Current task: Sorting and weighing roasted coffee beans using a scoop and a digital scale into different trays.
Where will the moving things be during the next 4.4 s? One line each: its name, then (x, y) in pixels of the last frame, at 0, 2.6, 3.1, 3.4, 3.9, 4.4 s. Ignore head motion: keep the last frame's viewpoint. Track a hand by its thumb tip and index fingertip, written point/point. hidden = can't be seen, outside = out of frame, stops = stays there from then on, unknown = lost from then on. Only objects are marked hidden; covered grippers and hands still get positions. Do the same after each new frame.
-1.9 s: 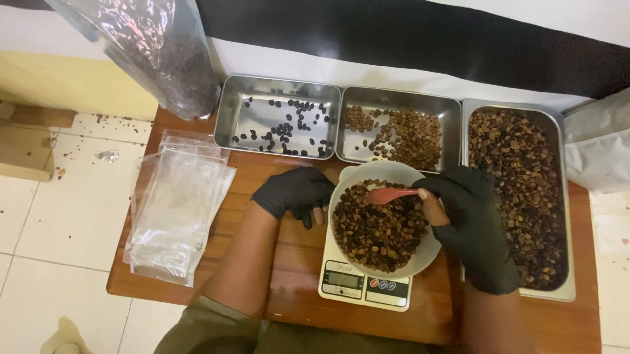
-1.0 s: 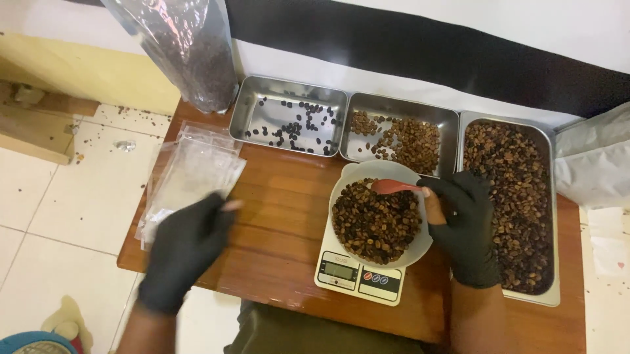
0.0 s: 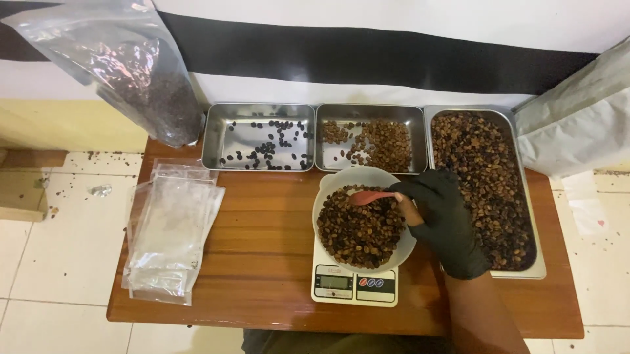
left hand: (47, 324)/(46, 336) outside/(226, 353) outside (280, 240)/(291, 233) (319, 207)/(320, 205) (313, 190)/(314, 204)

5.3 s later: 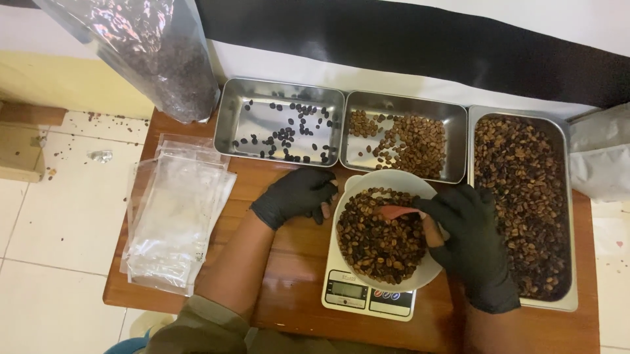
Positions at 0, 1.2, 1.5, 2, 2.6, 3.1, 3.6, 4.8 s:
small red plastic spoon: (399, 210) (431, 187) (422, 190) (417, 196) (411, 210) (411, 217) (458, 164) (408, 195)
right hand: (424, 214)/(416, 204) (466, 192)/(460, 182) (457, 208)/(442, 182) (436, 202)/(433, 185) (434, 199)/(429, 187) (426, 214)/(428, 197) (486, 179)/(479, 169) (429, 209)/(430, 194)

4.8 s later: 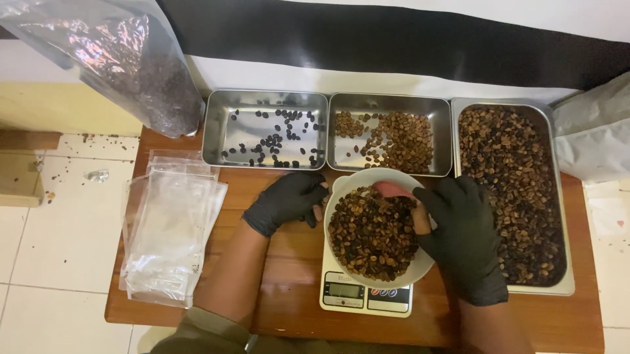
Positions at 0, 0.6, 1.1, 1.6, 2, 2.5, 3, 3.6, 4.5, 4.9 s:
small red plastic spoon: (395, 191) (382, 188) (381, 191) (382, 194) (395, 180) (398, 169) (375, 212) (371, 225) (370, 227) (368, 230)
right hand: (416, 203)/(416, 188) (404, 184)/(404, 182) (404, 180)/(399, 178) (407, 175)/(402, 177) (418, 168)/(422, 170) (433, 166)/(429, 162) (398, 200)/(392, 188) (387, 206)/(393, 210) (391, 210)/(387, 211) (381, 216)/(377, 206)

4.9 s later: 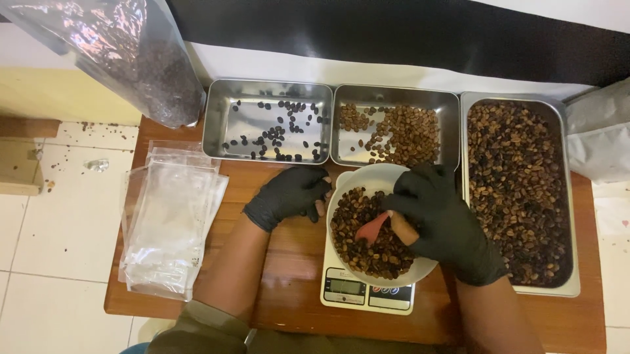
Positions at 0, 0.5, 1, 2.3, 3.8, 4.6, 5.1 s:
small red plastic spoon: (372, 227) (375, 227) (369, 230) (366, 237) (390, 196) (386, 205) (387, 206)
right hand: (386, 212)/(382, 203) (390, 209)/(393, 201) (384, 220)/(389, 213) (384, 218)/(375, 216) (425, 188)/(416, 185) (407, 183)/(408, 167) (403, 199)/(398, 183)

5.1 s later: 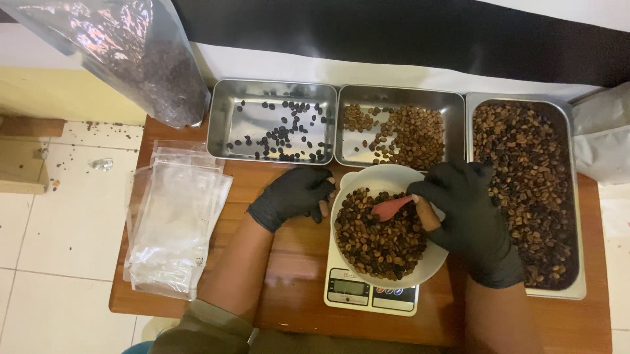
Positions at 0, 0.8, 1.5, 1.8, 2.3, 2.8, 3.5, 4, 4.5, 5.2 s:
small red plastic spoon: (393, 206) (396, 208) (393, 198) (387, 200) (391, 198) (390, 202) (383, 203) (379, 207) (371, 207) (379, 207)
right hand: (409, 199)/(404, 184) (414, 198)/(407, 182) (410, 189)/(406, 171) (404, 203)/(400, 183) (408, 191)/(412, 190) (405, 191)/(414, 183) (406, 193)/(403, 189) (403, 194)/(400, 195) (392, 196)/(391, 195) (399, 187)/(393, 187)

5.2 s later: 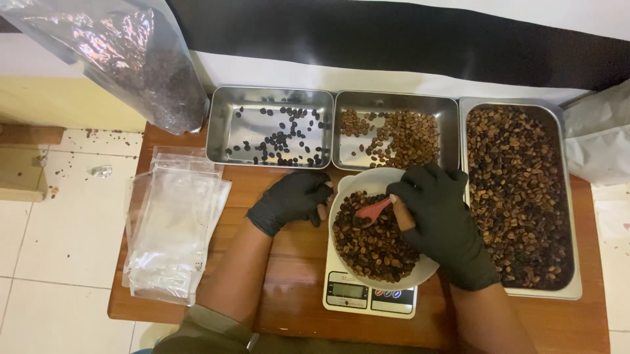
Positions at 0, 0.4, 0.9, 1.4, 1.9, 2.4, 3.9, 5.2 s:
small red plastic spoon: (374, 209) (374, 208) (368, 204) (367, 208) (367, 211) (368, 212) (360, 226) (360, 236)
left hand: (334, 192)/(331, 205) (338, 194)/(332, 206) (335, 196)/(333, 204) (336, 187)/(333, 205) (336, 187)/(332, 205) (339, 205)/(331, 209) (336, 192)/(331, 206) (339, 197)/(331, 208)
right hand: (393, 189)/(388, 190) (395, 192)/(395, 190) (386, 186)/(388, 187) (379, 200)/(384, 189) (383, 194)/(383, 197) (382, 201)/(382, 191) (376, 213)/(382, 215) (370, 220)/(377, 217)

